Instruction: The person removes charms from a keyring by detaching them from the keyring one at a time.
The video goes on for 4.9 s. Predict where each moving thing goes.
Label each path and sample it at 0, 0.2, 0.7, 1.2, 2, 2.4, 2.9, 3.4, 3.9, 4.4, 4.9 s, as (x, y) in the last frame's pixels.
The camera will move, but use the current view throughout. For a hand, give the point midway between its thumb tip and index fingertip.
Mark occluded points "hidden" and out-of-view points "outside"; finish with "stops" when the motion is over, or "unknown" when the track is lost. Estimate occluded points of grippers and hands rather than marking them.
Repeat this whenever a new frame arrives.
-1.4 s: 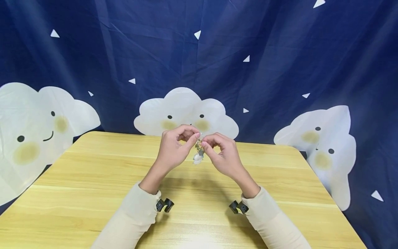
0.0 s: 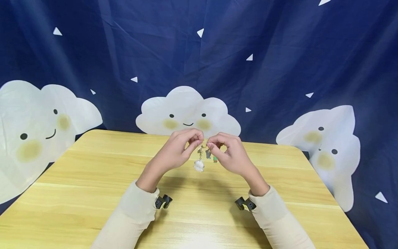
white figure charm: (199, 166) (201, 163) (201, 165) (206, 162) (204, 159) (203, 160) (202, 158) (204, 163) stops

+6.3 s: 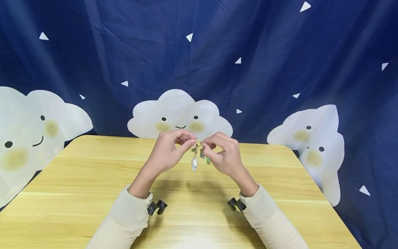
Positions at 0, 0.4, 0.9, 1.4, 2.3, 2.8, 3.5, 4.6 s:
gray-blue charm: (202, 154) (202, 153) (201, 155) (201, 155) (212, 161) (212, 167) (214, 161) (214, 162)
right hand: (202, 146) (202, 146) (201, 147) (201, 147) (211, 157) (214, 162) (216, 157) (214, 149)

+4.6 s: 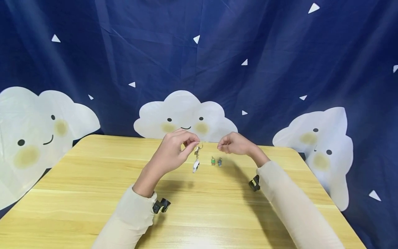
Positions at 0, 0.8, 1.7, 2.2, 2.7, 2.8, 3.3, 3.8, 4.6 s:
white figure charm: (196, 166) (197, 166) (196, 160) (194, 159) (194, 161) (194, 161) (193, 162) (194, 162) (204, 161)
right hand: (219, 150) (202, 153) (199, 144) (198, 144) (197, 146) (197, 147) (193, 151) (195, 151) (204, 147)

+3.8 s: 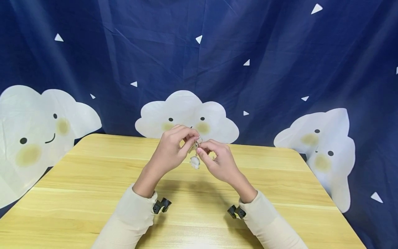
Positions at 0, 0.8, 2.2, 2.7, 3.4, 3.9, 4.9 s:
white figure charm: (195, 162) (205, 160) (211, 162) (212, 164) (212, 162) (213, 165) (214, 162)
keyring with metal key: (195, 146) (197, 147) (201, 151) (204, 154) (207, 151) (206, 153) (209, 150)
left hand: (197, 138) (197, 138) (201, 144) (205, 145) (206, 143) (207, 145) (209, 147)
right hand: (196, 151) (206, 147) (210, 147) (211, 148) (213, 145) (211, 147) (214, 144)

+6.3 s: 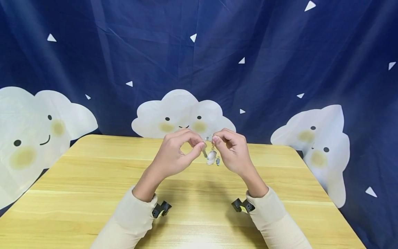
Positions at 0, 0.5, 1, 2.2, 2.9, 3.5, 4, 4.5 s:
white figure charm: (211, 158) (208, 160) (206, 160) (205, 164) stops
keyring with metal key: (205, 150) (201, 142) (200, 148) (200, 150) stops
left hand: (202, 146) (197, 139) (198, 140) (198, 142) (200, 144) (198, 142) (198, 145) (196, 145)
right hand: (212, 142) (208, 144) (207, 145) (205, 150) stops

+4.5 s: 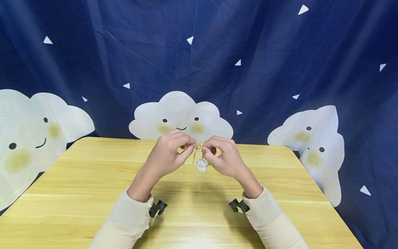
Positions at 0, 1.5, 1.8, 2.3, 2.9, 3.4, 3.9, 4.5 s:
white figure charm: (201, 165) (199, 164) (200, 163) (199, 175) (199, 172) (199, 169) stops
keyring with metal key: (195, 152) (186, 151) (183, 157) (179, 175) (181, 170) (184, 165) (184, 163) (184, 160)
left hand: (193, 145) (186, 145) (182, 151) (179, 167) (180, 162) (185, 159) (185, 158) (183, 155)
right hand: (202, 151) (200, 151) (199, 153) (197, 163) (198, 158) (199, 155) stops

